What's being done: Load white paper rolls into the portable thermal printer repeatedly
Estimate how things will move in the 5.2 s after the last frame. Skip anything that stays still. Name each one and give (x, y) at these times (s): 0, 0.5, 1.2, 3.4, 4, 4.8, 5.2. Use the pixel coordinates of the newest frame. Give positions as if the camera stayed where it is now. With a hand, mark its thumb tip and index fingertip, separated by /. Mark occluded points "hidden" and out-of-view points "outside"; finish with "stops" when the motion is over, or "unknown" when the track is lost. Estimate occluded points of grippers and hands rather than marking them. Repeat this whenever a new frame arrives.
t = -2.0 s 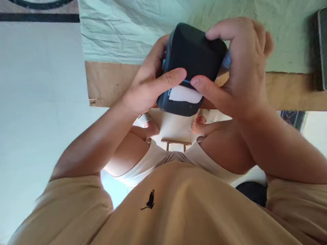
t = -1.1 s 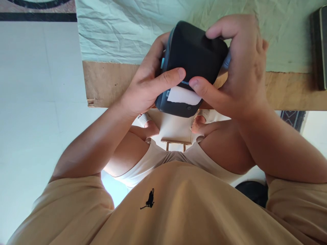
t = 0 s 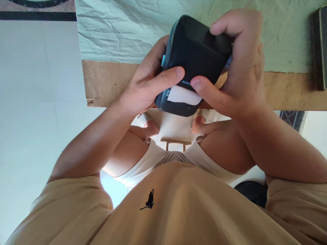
dark portable thermal printer: (192, 65) (191, 65) (191, 66) (193, 56) (193, 58) stops
left hand: (183, 66)/(190, 45) (181, 64)/(188, 51) (183, 70)/(189, 53) (165, 40)/outside (159, 36)/(190, 50) (166, 33)/(201, 40) (171, 39)/(193, 43)
right hand: (197, 84)/(211, 32) (196, 86)/(208, 35) (196, 86)/(209, 37) (203, 83)/(222, 15) (202, 82)/(216, 21) (196, 90)/(217, 18) (210, 80)/(231, 20)

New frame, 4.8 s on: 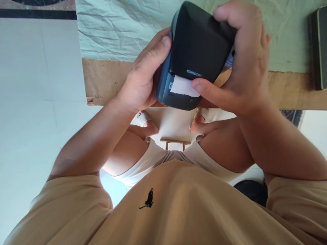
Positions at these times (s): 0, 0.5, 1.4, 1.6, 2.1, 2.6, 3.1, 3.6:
left hand: (167, 31)/(201, 38) (171, 37)/(193, 40) (170, 47)/(185, 33) (171, 47)/(187, 34) (171, 47)/(191, 44) (172, 50)/(190, 37) (172, 51)/(195, 49) (171, 52)/(194, 40)
right hand: (196, 88)/(217, 17) (210, 77)/(230, 19) unknown

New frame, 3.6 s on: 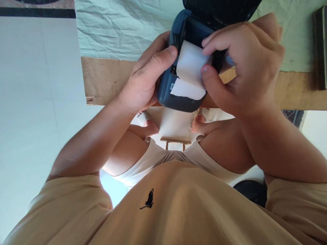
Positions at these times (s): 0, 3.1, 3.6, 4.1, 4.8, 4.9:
white paper roll with wide core: (194, 62) hidden (259, 25) (261, 22) (255, 27) (255, 27)
left hand: (173, 49)/(197, 36) (176, 51)/(197, 47) (177, 52)/(200, 47) (176, 52)/(198, 45) (175, 52)/(194, 33) (175, 53)/(195, 37)

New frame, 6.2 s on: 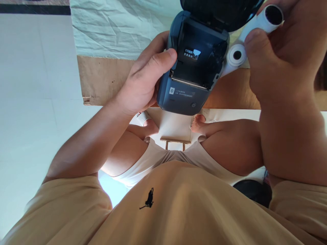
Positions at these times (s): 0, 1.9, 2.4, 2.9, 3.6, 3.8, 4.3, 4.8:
white paper roll with wide core: (262, 24) (252, 35) stops
white paper roll with narrow core: (234, 58) (234, 58) (234, 58) (233, 57) (234, 66) (233, 76) (230, 81) (229, 82)
left hand: (173, 51)/(187, 40) (175, 52)/(187, 41) (174, 52)/(198, 42) (174, 52)/(200, 42) unknown
right hand: (259, 39)/(259, 11) (240, 56)/(248, 27) unknown

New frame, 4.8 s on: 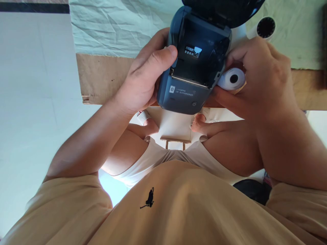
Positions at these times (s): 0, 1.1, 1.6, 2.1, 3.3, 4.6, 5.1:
white paper roll with narrow core: (230, 80) (231, 79) (231, 79) (231, 79) (246, 70) (233, 81) (235, 83)
left hand: (174, 48)/(189, 39) (175, 48)/(188, 38) (175, 49)/(188, 40) (174, 47)/(188, 37) (176, 47)/(191, 36) (176, 47)/(206, 43) (171, 45)/(188, 34)
right hand: (216, 90)/(227, 67) (214, 90)/(226, 70) (214, 91)/(227, 71) (215, 91)/(226, 72) (226, 85)/(242, 50) (219, 93)/(224, 75) (219, 90)/(227, 78)

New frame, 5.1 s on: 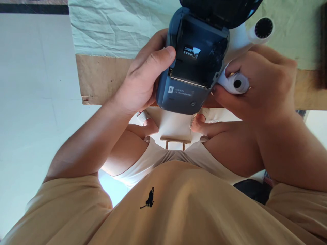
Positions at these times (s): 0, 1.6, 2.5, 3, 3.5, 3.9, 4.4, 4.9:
white paper roll with narrow core: (234, 83) (227, 85) hidden hidden (213, 48) (200, 62) (206, 60) (206, 64)
left hand: (169, 47)/(185, 36) (171, 48)/(194, 39) (171, 46)/(194, 40) (169, 48)/(185, 50) (172, 48)/(188, 52) (171, 41)/(186, 64) (170, 47)/(186, 51) (169, 45)/(187, 49)
right hand: (218, 90)/(225, 79) (211, 99)/(225, 71) unknown

